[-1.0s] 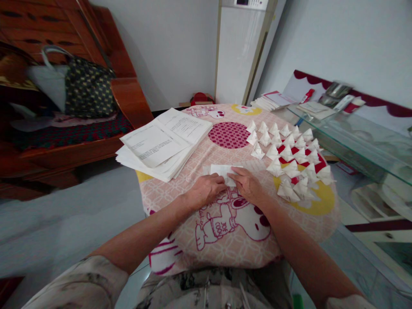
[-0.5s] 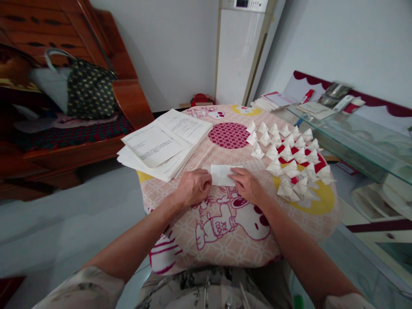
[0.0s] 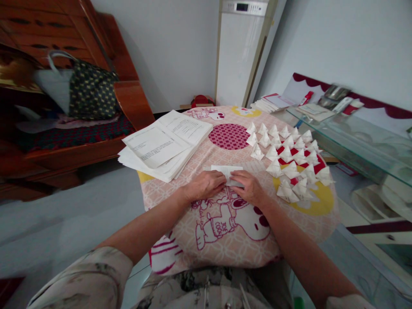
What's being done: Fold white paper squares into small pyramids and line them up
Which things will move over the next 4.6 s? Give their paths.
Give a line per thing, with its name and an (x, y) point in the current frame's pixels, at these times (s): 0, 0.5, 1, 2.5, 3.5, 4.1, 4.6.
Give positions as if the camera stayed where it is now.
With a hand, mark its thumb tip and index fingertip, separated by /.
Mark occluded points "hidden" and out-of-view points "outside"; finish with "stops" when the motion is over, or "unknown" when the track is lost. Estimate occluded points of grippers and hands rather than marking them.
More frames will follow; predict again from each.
small folded white paper: (227, 173) (228, 172) (228, 171) (232, 183) (229, 176) stops
left hand: (224, 186)/(223, 186) (228, 179)/(225, 180) (222, 175)/(221, 179) (223, 192)/(226, 193) (222, 183)/(223, 186) (223, 172)/(224, 164) (223, 172)/(225, 164)
right hand: (231, 186)/(227, 180) (234, 179)/(231, 183) (251, 172)/(245, 172) (245, 180)/(236, 177) (237, 185)/(239, 192) (240, 179)/(240, 168) (238, 184)/(239, 186)

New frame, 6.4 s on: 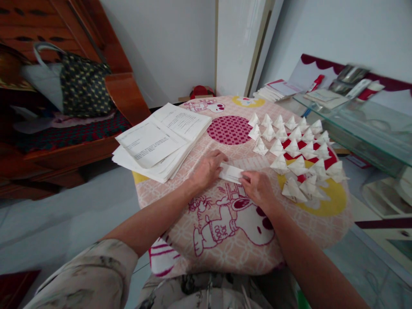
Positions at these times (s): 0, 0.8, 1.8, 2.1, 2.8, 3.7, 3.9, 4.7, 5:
small folded white paper: (231, 173) (232, 172) (231, 172) (237, 172) (234, 179) (229, 195) (226, 194) (240, 187) (235, 191)
left hand: (221, 168)/(228, 164) (222, 186)/(232, 185) (212, 179)/(214, 183) (226, 180)/(231, 177) (229, 174)/(229, 176) (233, 188)/(231, 188) (230, 186)/(229, 186) (218, 171)/(217, 175) (234, 183)/(228, 184)
right hand: (242, 179)/(240, 178) (239, 178)/(241, 176) (245, 180)/(241, 171) (244, 180)/(241, 171) (243, 177)/(245, 185) (241, 185)/(241, 188) (245, 181)/(245, 187) (246, 180)/(247, 182) (239, 180)/(242, 184)

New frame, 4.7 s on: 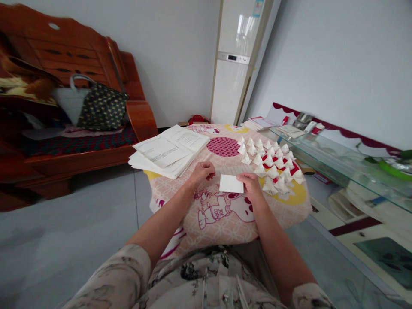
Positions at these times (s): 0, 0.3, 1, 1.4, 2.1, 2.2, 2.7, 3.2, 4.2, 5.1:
small folded white paper: (232, 184) (228, 187) (226, 177) stops
left hand: (216, 171)/(215, 175) (228, 179)/(223, 183) (222, 170)/(218, 176) (224, 173)/(223, 176) (213, 177)/(226, 162) (214, 179)/(228, 164) (214, 186)/(224, 188) (214, 185)/(221, 187) (220, 179)/(218, 179) (220, 179)/(218, 180)
right hand: (236, 178)/(237, 181) (231, 178)/(233, 181) (242, 171)/(238, 178) (233, 176)/(235, 181) (227, 183)/(222, 186) (227, 183)/(222, 186) (231, 190)/(223, 189) (225, 189)/(227, 194) (229, 192)/(226, 196) (228, 192)/(224, 194)

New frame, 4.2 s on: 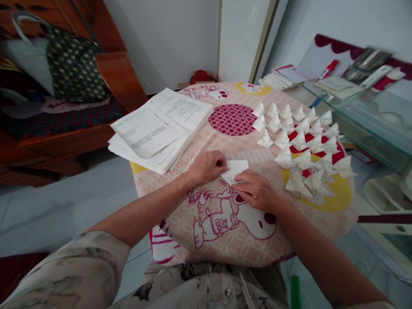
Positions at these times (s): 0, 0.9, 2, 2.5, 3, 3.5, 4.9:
left hand: (227, 169)/(223, 169) (226, 169)/(224, 170) (226, 168)/(223, 169) (221, 158)/(221, 157) (219, 171)/(224, 153) (214, 166)/(225, 166) (222, 175)/(224, 178)
right hand: (238, 190)/(233, 194) (236, 190)/(231, 191) (231, 189)/(227, 189) (230, 189)/(226, 187) (230, 189)/(227, 187) (231, 189)/(228, 186) (246, 182)/(235, 182)

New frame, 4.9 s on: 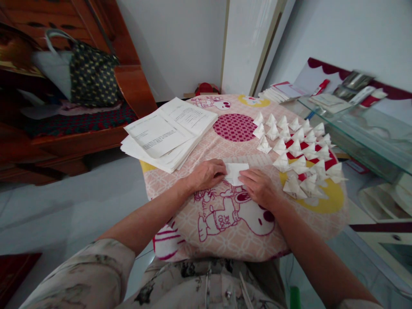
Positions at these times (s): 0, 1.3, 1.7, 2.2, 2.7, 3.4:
left hand: (225, 176)/(227, 179) (223, 188)/(231, 194) (224, 185)/(235, 188) stops
right hand: (247, 183)/(236, 183) (237, 173)/(239, 179) stops

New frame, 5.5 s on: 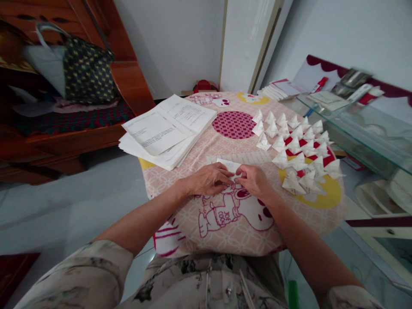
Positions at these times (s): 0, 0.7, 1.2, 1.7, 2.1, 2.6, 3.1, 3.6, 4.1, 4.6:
left hand: (227, 187)/(233, 190) (225, 187)/(235, 186) (228, 183)/(235, 178) (233, 180)/(231, 179) (235, 174)/(233, 174) (230, 170)/(226, 175) (231, 171)/(229, 174) (228, 169)/(228, 171) (227, 170)/(231, 164) (230, 169)/(232, 169)
right hand: (237, 179)/(236, 177) (258, 165)/(254, 167) (242, 178)/(234, 172) (242, 176)/(233, 171) (239, 174)/(233, 176) (247, 171)/(243, 176) (240, 171)/(232, 172) (247, 169)/(242, 162) (243, 169)/(238, 174) (243, 169)/(237, 170)

